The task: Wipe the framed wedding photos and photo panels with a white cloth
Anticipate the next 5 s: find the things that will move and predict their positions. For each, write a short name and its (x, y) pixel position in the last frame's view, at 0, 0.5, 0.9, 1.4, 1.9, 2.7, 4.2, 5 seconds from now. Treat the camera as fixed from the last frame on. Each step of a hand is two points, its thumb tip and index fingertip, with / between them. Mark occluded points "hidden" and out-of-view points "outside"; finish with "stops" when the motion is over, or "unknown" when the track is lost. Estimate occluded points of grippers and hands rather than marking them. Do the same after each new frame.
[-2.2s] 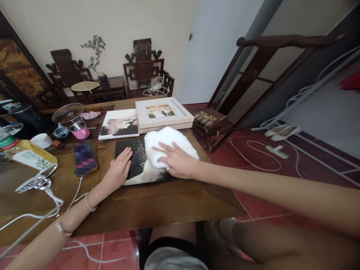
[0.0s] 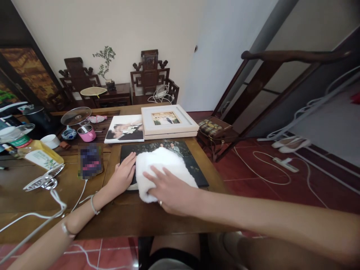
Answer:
white cloth: (162, 171) (156, 146) (163, 161) (162, 166) (155, 150) (166, 170) (186, 144) (183, 159)
right hand: (160, 200)/(146, 192) (153, 163)/(143, 157) (162, 188)/(151, 181) (161, 193)/(148, 186) (150, 169)/(141, 161) (176, 191)/(167, 194) (189, 154)/(183, 157) (187, 181)/(179, 180)

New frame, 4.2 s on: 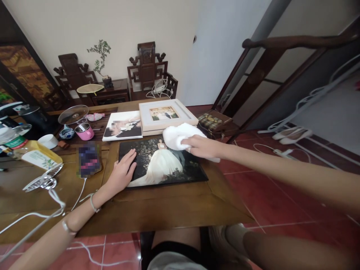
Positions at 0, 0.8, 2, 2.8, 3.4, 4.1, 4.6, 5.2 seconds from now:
white cloth: (184, 139) (182, 154) (184, 156) (169, 182) (163, 143) (169, 181) (159, 157) (158, 143)
right hand: (188, 149)/(182, 152) (186, 177)/(178, 176) (185, 181)/(178, 178) (167, 215)/(156, 205) (158, 158)/(151, 156) (168, 215)/(158, 210) (155, 175)/(148, 174) (154, 159)/(146, 157)

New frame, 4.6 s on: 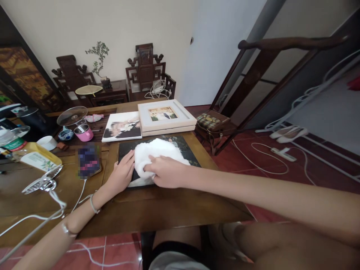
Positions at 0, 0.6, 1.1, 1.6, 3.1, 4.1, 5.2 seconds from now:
white cloth: (158, 157) (158, 143) (165, 176) (170, 145) (139, 146) (189, 156) (191, 155)
right hand: (155, 175)/(148, 175) (154, 160)/(145, 157) (161, 205)/(151, 200) (160, 161)/(153, 155) (133, 149)/(130, 153) (200, 178)/(191, 179) (198, 174)/(188, 177)

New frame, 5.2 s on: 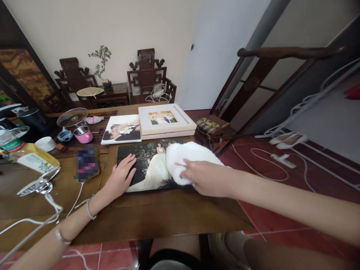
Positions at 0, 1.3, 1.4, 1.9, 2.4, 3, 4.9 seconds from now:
white cloth: (191, 160) (188, 176) (190, 183) (170, 148) (166, 178) (161, 147) (157, 178)
left hand: (134, 169)/(138, 160) (134, 169)/(138, 160) (134, 169)/(138, 160) (134, 169)/(139, 160) (133, 166)/(137, 157) (133, 167)/(138, 158) (128, 161)/(132, 154)
right hand: (197, 180)/(188, 183) (198, 199)/(182, 203) (201, 209)/(183, 212) (171, 163)/(162, 163) (168, 209)/(155, 202) (159, 162)/(150, 160) (161, 201)/(156, 204)

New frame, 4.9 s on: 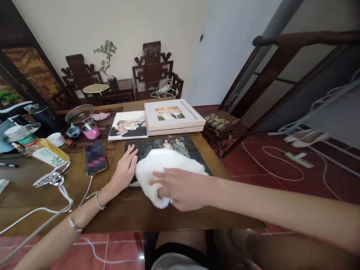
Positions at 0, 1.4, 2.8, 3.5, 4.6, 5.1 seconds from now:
white cloth: (165, 173) (193, 143) (197, 173) (175, 144) (167, 157) (161, 156)
left hand: (136, 156)/(139, 149) (139, 162)/(139, 151) (140, 163)/(141, 153) (139, 163)/(141, 153) stops
right hand: (170, 195)/(165, 198) (196, 151)/(193, 155) (216, 194)/(205, 203) (175, 160)/(168, 160) (174, 178)/(164, 180) (160, 178)/(149, 174)

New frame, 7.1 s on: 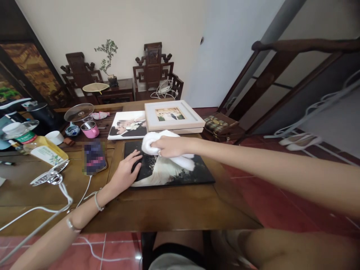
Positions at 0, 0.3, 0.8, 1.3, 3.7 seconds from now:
white cloth: (165, 146) (200, 159) (164, 162) (163, 157) hidden
dark wedding photo panel: (166, 163) (166, 163) (170, 160) (173, 157) (163, 168)
left hand: (141, 164)/(145, 157) (136, 157)/(136, 149) (122, 145)/(119, 140) (110, 140)/(109, 144) (128, 149)/(128, 146)
right hand: (162, 152)/(157, 155) (204, 174)/(195, 178) (157, 191)/(148, 180) (142, 174)/(141, 173) unknown

